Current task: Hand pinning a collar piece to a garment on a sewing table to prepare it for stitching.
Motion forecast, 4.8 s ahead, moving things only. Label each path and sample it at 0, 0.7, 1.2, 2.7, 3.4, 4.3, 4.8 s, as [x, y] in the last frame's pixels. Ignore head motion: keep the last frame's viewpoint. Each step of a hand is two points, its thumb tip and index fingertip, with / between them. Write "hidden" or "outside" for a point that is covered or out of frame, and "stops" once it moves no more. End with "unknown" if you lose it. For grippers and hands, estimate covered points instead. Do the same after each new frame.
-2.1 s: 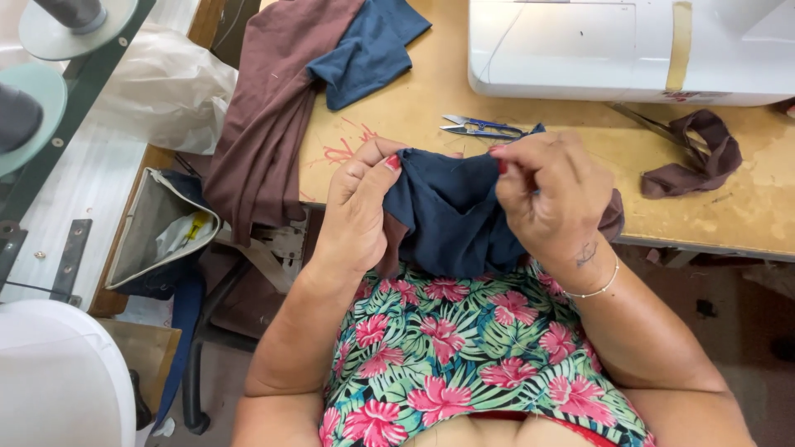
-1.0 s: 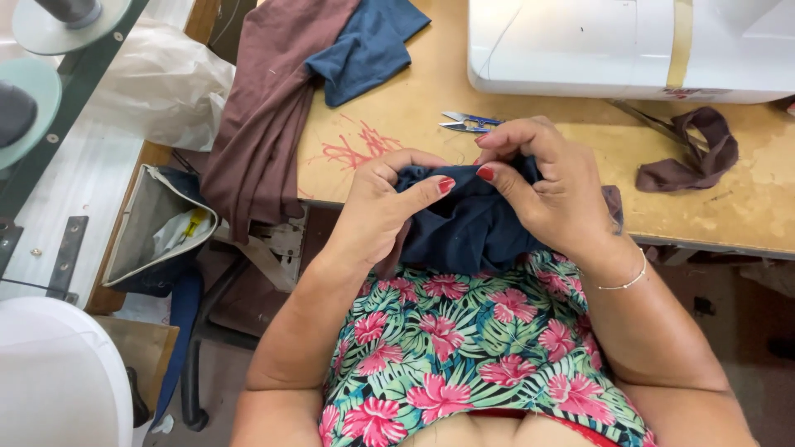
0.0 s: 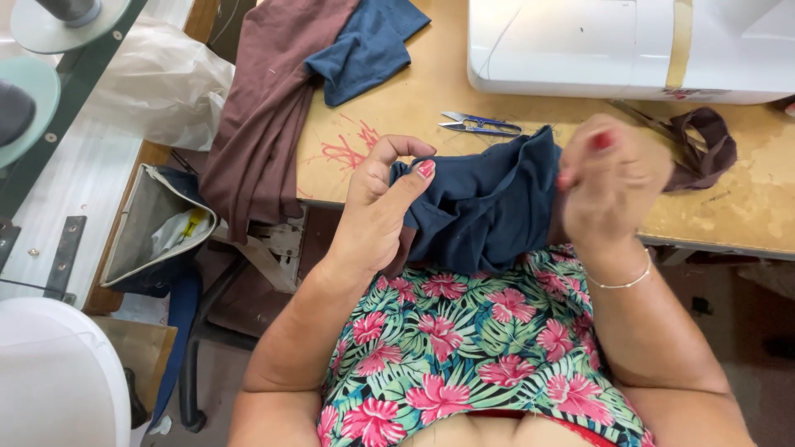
blue shirt with brown sleeves: [478, 209] [459, 226] [468, 205] [494, 226] [417, 202] [404, 211] [407, 212]
left hand: [429, 165]/[429, 156] [441, 176]/[439, 161] [394, 148]/[383, 130] [544, 151]/[555, 129] [534, 200]/[544, 166] [537, 210]/[557, 181] [535, 212]/[557, 181]
right hand: [607, 140]/[567, 186] [476, 171]/[477, 158] [525, 207]/[523, 186] [588, 134]/[588, 113] [654, 113]/[643, 124] [572, 176]/[560, 169] [570, 186]/[551, 176]

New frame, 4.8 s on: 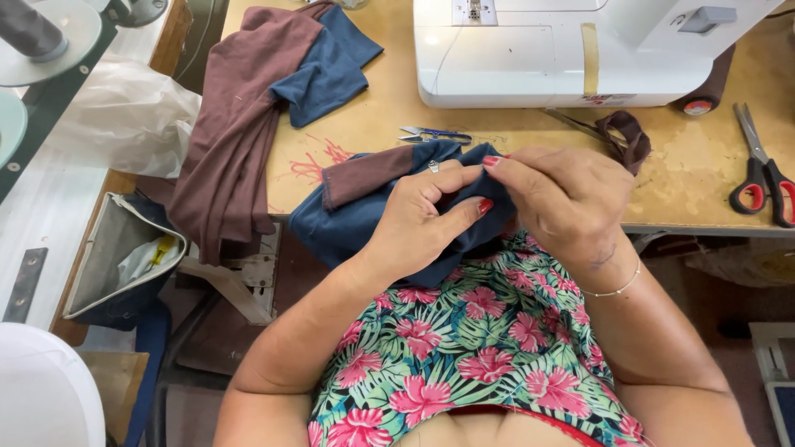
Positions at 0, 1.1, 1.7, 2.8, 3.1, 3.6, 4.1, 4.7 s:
blue shirt with brown sleeves: [373, 209] [368, 212] [367, 217] [368, 219] [363, 219] [447, 226] [445, 237] [454, 231]
left hand: [486, 200]/[501, 172] [484, 198]/[491, 168] [485, 201]/[492, 183] [494, 205]/[490, 176] [479, 208]/[481, 179] [471, 202]/[479, 192] stops
right hand: [508, 170]/[492, 165] [526, 172]/[526, 166] [629, 144]/[609, 154] [488, 211]/[510, 176] [508, 170]/[510, 146] [509, 155]/[516, 137] [493, 178]/[496, 184] [497, 171]/[500, 173]

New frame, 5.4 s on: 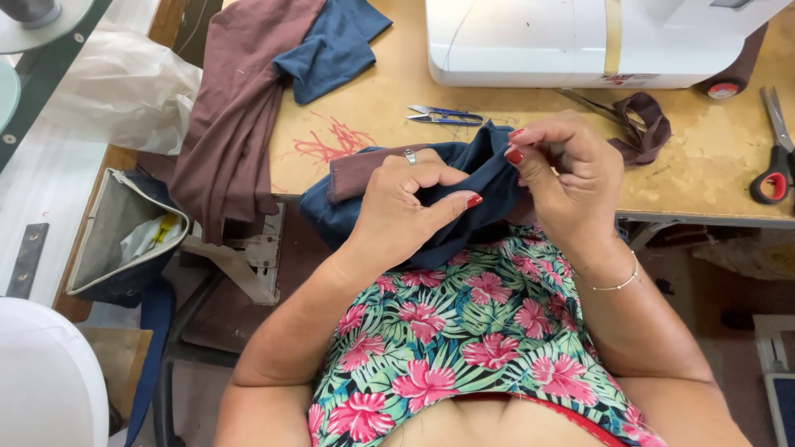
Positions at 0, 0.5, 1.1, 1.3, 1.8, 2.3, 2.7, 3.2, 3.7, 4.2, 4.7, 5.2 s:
left hand: [471, 198]/[474, 183] [473, 197]/[479, 180] [470, 193]/[476, 162] [473, 192]/[477, 162] [476, 198]/[477, 171] [476, 195]/[482, 177] [475, 198]/[481, 182] [477, 199]/[479, 185] [454, 192]/[433, 192] [456, 188]/[461, 170] [456, 189]/[467, 174] [458, 192]/[471, 177]
right hand: [512, 143]/[522, 135] [509, 156]/[498, 156] [547, 150]/[536, 145] [498, 167]/[490, 174] [519, 150]/[514, 151] [492, 189]/[503, 170] [548, 157]/[550, 149] [644, 183]/[577, 201] [520, 153]/[529, 138] [491, 161]/[499, 155] [574, 148]/[565, 150] [596, 127]/[569, 160]

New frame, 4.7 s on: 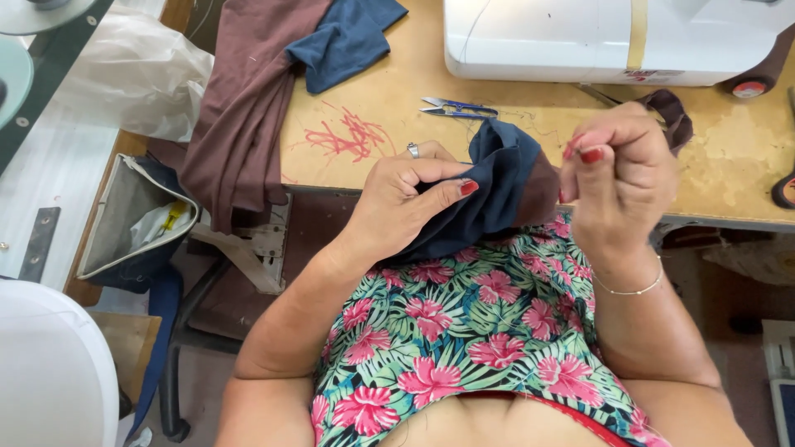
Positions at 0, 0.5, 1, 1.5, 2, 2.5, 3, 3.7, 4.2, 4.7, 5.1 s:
blue shirt with brown sleeves: [472, 209] [476, 208] [464, 219] [464, 209] [455, 205] [458, 207] [465, 206] [368, 236] [281, 152] [420, 100] [420, 100]
brown fabric collar strip: [670, 117] [670, 117] [670, 117] [670, 117] [670, 117] [670, 117] [670, 117] [670, 117] [566, 118] [614, 141] [628, 131]
left hand: [470, 184]/[482, 169] [473, 188]/[486, 172] [470, 183]/[478, 168] [449, 154]/[474, 166] [435, 166]/[457, 141] [435, 161]/[459, 140] [448, 183]/[450, 160] [333, 238]/[336, 222] [261, 113]/[198, 69] [557, 154]/[554, 107] [559, 168]/[567, 168]
right hand: [597, 145]/[587, 147] [621, 124]/[590, 157] [480, 173]/[473, 173] [489, 159]/[487, 156] [479, 169]/[481, 146] [506, 150]/[503, 156] [556, 143]/[553, 149] [479, 147]/[483, 153] [549, 98]/[552, 105] [568, 153]/[571, 138] [603, 128]/[614, 111]

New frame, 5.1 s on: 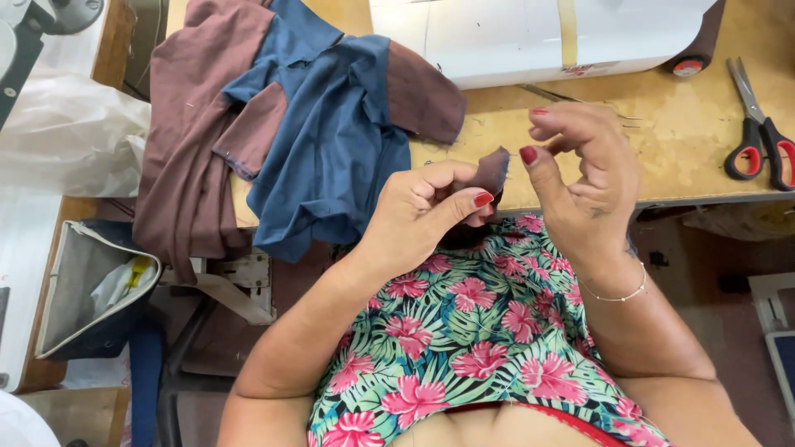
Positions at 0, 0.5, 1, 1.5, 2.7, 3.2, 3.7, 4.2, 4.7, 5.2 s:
brown fabric collar strip: [484, 192] [491, 203] [485, 203] [477, 199] [481, 210] [476, 175] [481, 176] [490, 180] [487, 180] [490, 205]
left hand: [487, 190]/[495, 187] [480, 191]/[497, 192] [477, 192]/[489, 201] [467, 195]/[482, 185] [483, 203]/[499, 187] [478, 196]/[469, 132] [477, 199]/[458, 130] [481, 211]/[464, 137] [491, 218]/[478, 156] [488, 218]/[507, 192]
right hand: [524, 144]/[531, 126] [581, 150]/[580, 160] [506, 191]/[500, 179] [600, 173]/[595, 165] [504, 180]/[497, 169] [496, 190]/[498, 182] [504, 194]/[513, 190] [577, 120]/[574, 130] [502, 161]/[525, 130] [520, 168]/[519, 170]

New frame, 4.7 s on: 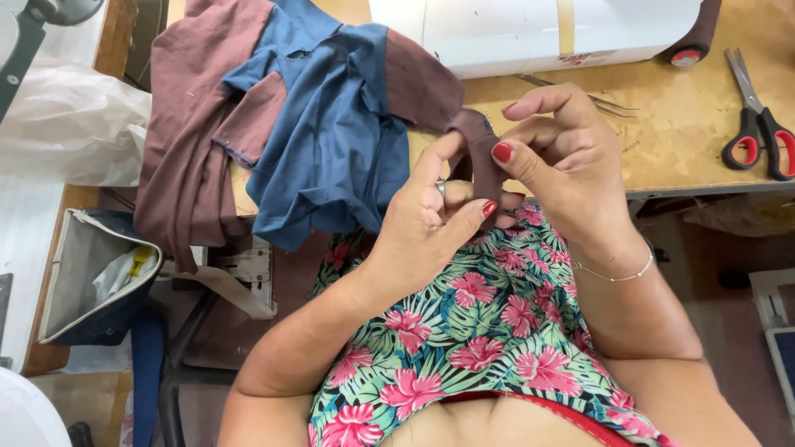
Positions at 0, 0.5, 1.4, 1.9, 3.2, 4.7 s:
brown fabric collar strip: [482, 164] [486, 188] [479, 161] [490, 172] [488, 188] [482, 173]
left hand: [488, 203]/[475, 143] [484, 204]/[503, 178] [472, 198]/[477, 141] [487, 212]/[491, 161] [484, 212]/[507, 187] [478, 197]/[486, 146]
right hand: [498, 147]/[521, 116] [516, 153]/[515, 156] [599, 139]/[590, 151] [505, 138]/[512, 146] [516, 168]/[510, 154] [552, 176]/[549, 170]

